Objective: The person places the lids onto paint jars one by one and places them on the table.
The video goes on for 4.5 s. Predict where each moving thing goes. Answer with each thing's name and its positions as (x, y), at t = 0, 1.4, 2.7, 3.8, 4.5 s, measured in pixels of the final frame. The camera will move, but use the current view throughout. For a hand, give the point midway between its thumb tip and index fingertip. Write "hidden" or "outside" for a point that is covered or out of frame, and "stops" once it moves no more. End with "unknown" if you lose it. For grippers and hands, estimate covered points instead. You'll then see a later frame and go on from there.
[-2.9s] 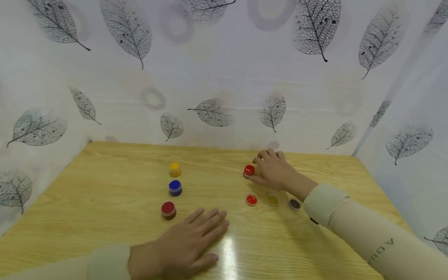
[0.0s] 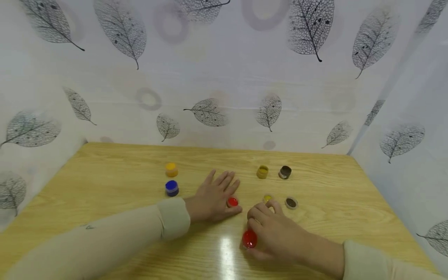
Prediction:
bright red paint jar: (249, 240) (226, 262) (227, 257) (224, 231) (223, 233)
bright red jar lid: (232, 202) (233, 226) (249, 219) (240, 218) (224, 226)
left hand: (241, 195) (231, 216) (242, 246) (236, 222) (235, 222)
right hand: (249, 243) (250, 234) (246, 219) (239, 222) (225, 235)

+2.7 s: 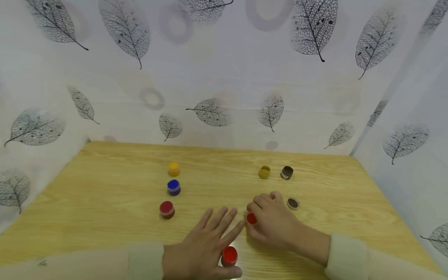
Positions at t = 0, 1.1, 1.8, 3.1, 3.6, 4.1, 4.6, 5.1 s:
bright red paint jar: (229, 257) (226, 231) stops
bright red jar lid: (251, 219) (242, 218) (226, 226) stops
left hand: (244, 245) (238, 222) stops
right hand: (248, 218) (241, 222) (226, 234) (227, 233) (227, 233) (226, 229) (226, 229) (231, 228)

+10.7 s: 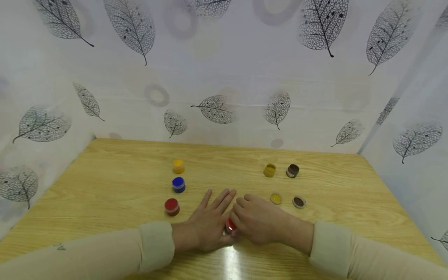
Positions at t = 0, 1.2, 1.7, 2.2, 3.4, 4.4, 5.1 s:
bright red paint jar: (230, 230) (231, 230) (230, 231) (229, 230) (234, 229) (214, 186) (205, 173)
bright red jar lid: (232, 224) (232, 225) (230, 225) (230, 225) (235, 225) (214, 182) (205, 169)
left hand: (242, 219) (242, 219) (240, 220) (239, 219) (245, 219) (218, 180) (207, 167)
right hand: (236, 224) (234, 227) (231, 225) (233, 226) (280, 218) (278, 173) (268, 168)

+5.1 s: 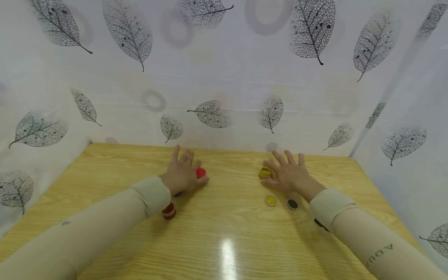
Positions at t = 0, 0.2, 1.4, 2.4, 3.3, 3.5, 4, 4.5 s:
bright red paint jar: (201, 176) (199, 174) (194, 171) stops
bright red jar lid: (201, 172) (199, 170) hidden (192, 164) stops
ochre yellow paint jar: (265, 173) (264, 173) (255, 180) (235, 205) (227, 225) (227, 225) (228, 225) (229, 228)
ochre yellow jar lid: (270, 201) (270, 201) (270, 201) (270, 201) (270, 201) (270, 201) (271, 199) (261, 203)
left hand: (203, 170) (201, 168) (191, 168) (217, 190) (232, 219) (237, 219) (240, 217) unknown
right hand: (263, 171) (261, 172) (249, 177) (228, 203) (245, 208) (264, 198) (268, 200) (261, 199)

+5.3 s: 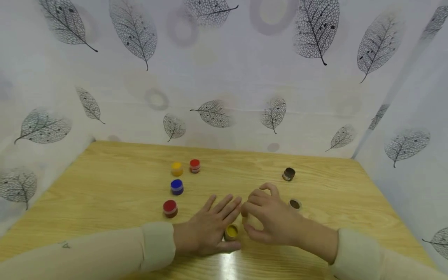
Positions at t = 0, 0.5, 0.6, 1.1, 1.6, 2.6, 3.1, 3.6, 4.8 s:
ochre yellow jar lid: (244, 212) (232, 227) stops
right hand: (244, 223) (233, 233) (231, 233) (231, 236) (231, 238) (230, 233) (234, 234) (231, 236) (234, 233)

